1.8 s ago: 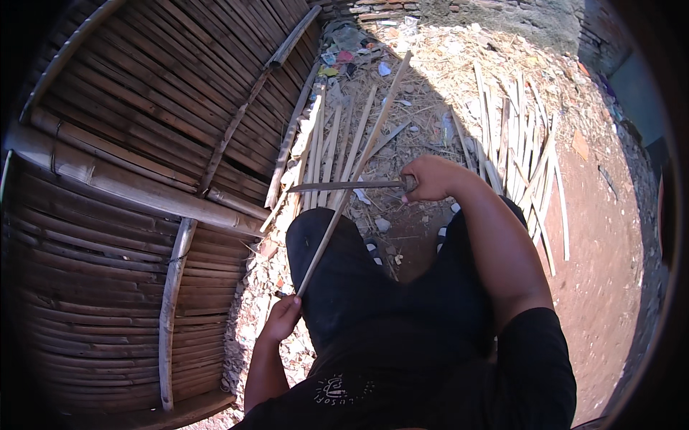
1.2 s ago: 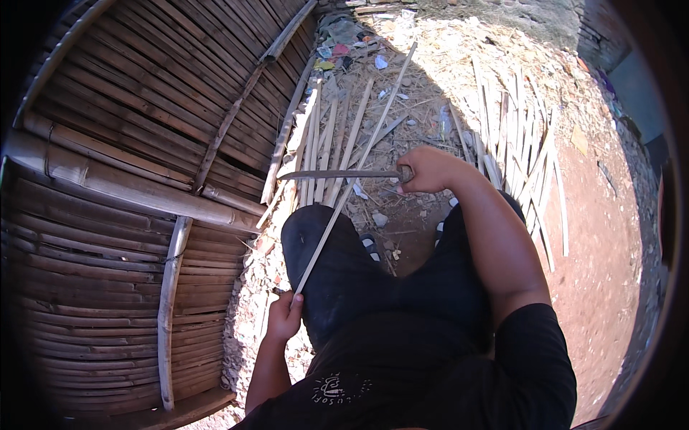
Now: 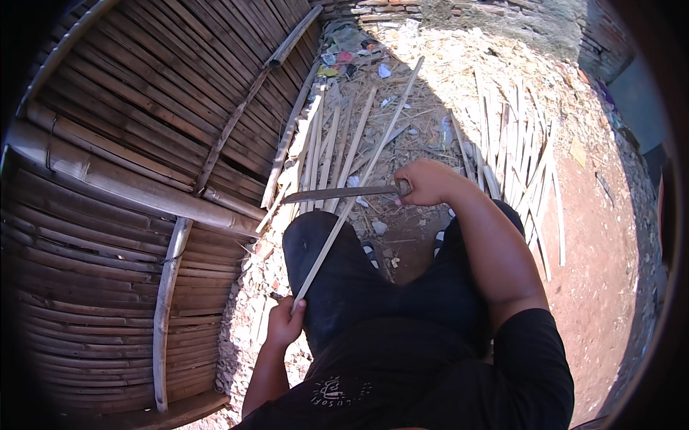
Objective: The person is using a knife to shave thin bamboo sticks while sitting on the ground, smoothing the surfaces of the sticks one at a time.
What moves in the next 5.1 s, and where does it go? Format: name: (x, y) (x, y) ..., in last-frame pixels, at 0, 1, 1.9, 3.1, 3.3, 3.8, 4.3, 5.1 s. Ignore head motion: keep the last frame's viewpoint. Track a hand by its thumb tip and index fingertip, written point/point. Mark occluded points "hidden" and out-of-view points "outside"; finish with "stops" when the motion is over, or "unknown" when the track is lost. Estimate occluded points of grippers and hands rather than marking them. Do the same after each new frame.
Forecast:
long-bladed knife: (349, 192) (354, 174) (345, 218) (350, 201) (346, 211) (352, 192) (393, 119) (372, 148)
right hand: (402, 200)/(404, 183) (407, 196)/(410, 179) (400, 215)/(400, 196) (405, 212)/(402, 192) (403, 212)/(400, 192) (405, 205)/(404, 186) (428, 163)/(433, 147) (417, 185)/(418, 166)

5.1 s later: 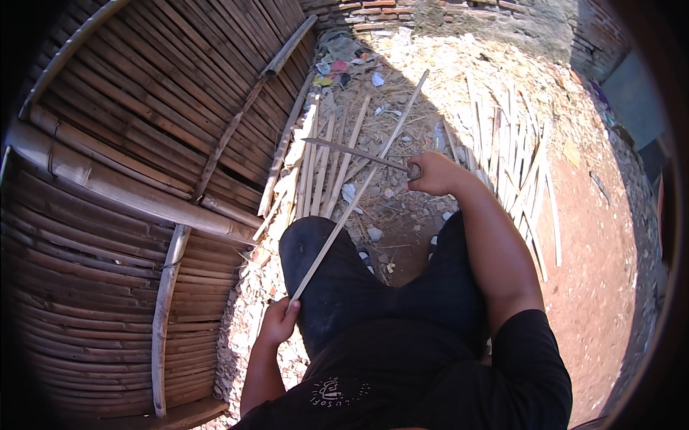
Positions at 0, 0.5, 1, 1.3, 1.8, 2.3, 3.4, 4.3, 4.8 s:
long-bladed knife: (365, 155) (384, 131) (340, 212) (375, 139) (367, 151) (334, 224) (381, 137) (341, 213) (386, 129)
right hand: (409, 189)/(410, 171) (417, 171)/(424, 155) (397, 220)/(394, 199) (413, 179)/(418, 161) (409, 188)/(413, 170) (392, 232)/(385, 211) (414, 176)/(418, 158) (394, 223)/(391, 202) (417, 171)/(424, 153)

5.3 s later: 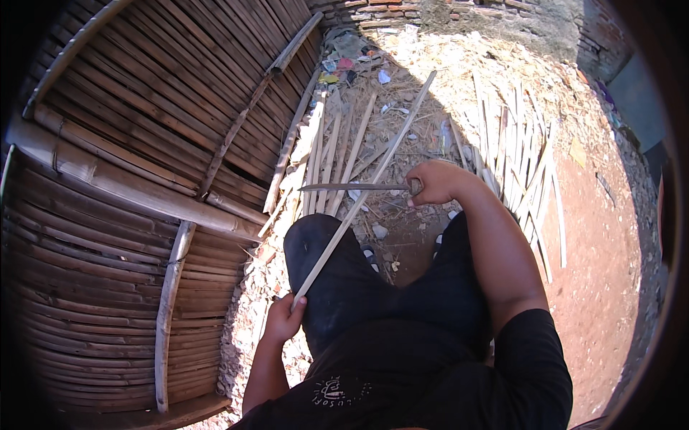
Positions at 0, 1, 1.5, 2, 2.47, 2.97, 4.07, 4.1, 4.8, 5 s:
long-bladed knife: (361, 187) (390, 131) (375, 147) (337, 234) (387, 130) (375, 145) (354, 193) (350, 203) (349, 215) (366, 174)
left hand: (304, 299)/(297, 310) (304, 297)/(298, 310) (300, 297)/(297, 311) (300, 297)/(297, 311) (303, 298)/(299, 311) (316, 312)/(297, 314) stops
right hand: (413, 203)/(411, 181) (422, 175)/(428, 154) (417, 181)/(422, 161) (391, 234)/(387, 215) (418, 172)/(426, 152) (416, 183)/(419, 164) (406, 210)/(406, 188) (403, 217)/(403, 194) (404, 222)/(399, 200) (417, 195)/(418, 176)

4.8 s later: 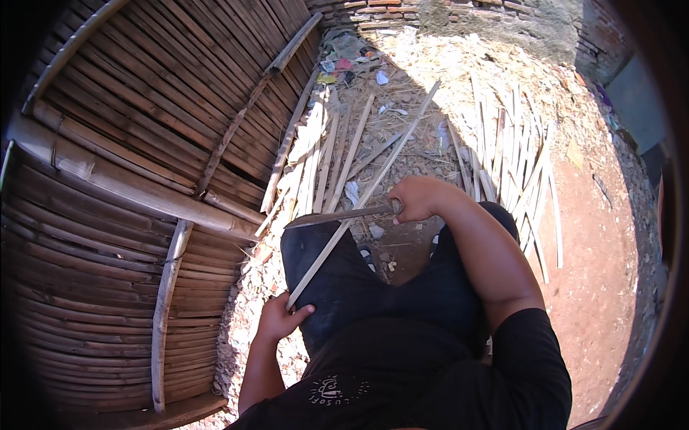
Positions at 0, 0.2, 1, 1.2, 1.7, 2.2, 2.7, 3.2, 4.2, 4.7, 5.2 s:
long-bladed knife: (346, 215) (363, 174) (390, 131) (393, 127) (374, 163) (337, 225) (385, 132) (389, 143) (361, 169) (397, 128) (346, 211)
right hand: (401, 221)/(395, 200) (413, 195)/(414, 176) (430, 171)/(434, 152) (427, 169)/(432, 150) (424, 189)/(423, 168) (393, 230)/(388, 210) (423, 171)/(427, 153) (420, 183)/(423, 161) (410, 198)/(408, 176) (424, 172)/(429, 153) (400, 218)/(396, 196)

